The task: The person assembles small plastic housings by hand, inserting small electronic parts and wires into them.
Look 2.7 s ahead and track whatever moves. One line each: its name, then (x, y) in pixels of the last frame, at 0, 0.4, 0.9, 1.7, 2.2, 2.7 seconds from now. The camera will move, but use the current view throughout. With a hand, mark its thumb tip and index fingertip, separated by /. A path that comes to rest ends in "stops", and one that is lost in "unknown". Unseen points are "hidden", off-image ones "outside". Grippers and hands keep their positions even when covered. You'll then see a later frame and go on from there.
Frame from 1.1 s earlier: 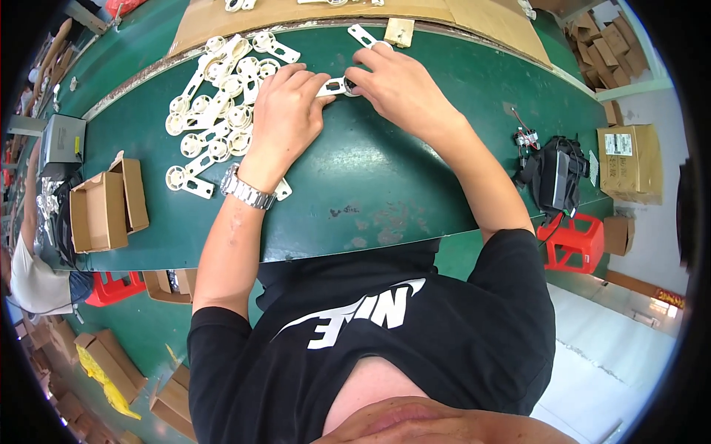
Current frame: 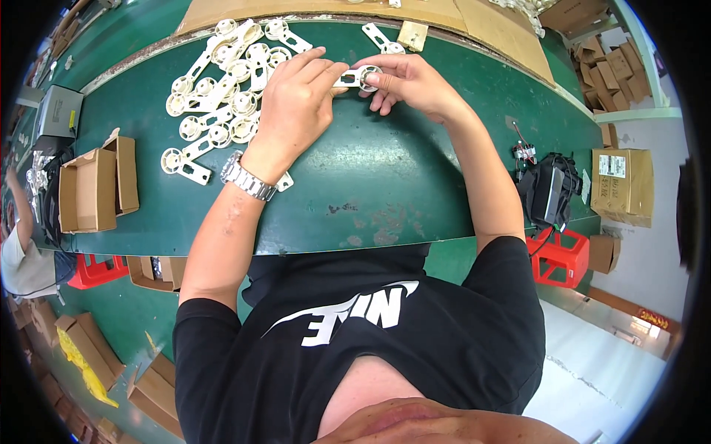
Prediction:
white plastic housing with ring end: (383, 41) (383, 41) (383, 41) (383, 41) (369, 83) (371, 86)
left hand: (331, 85)/(343, 66) (335, 87)/(339, 67) (328, 84)/(342, 65) (346, 87)/(336, 52) (350, 95)/(371, 63) (349, 96)/(364, 74)
right hand: (364, 77)/(352, 70) (355, 75)/(352, 70) (356, 77)/(350, 68) (393, 11)/(397, 0) (386, 75)/(366, 78) (512, 144)/(531, 121)

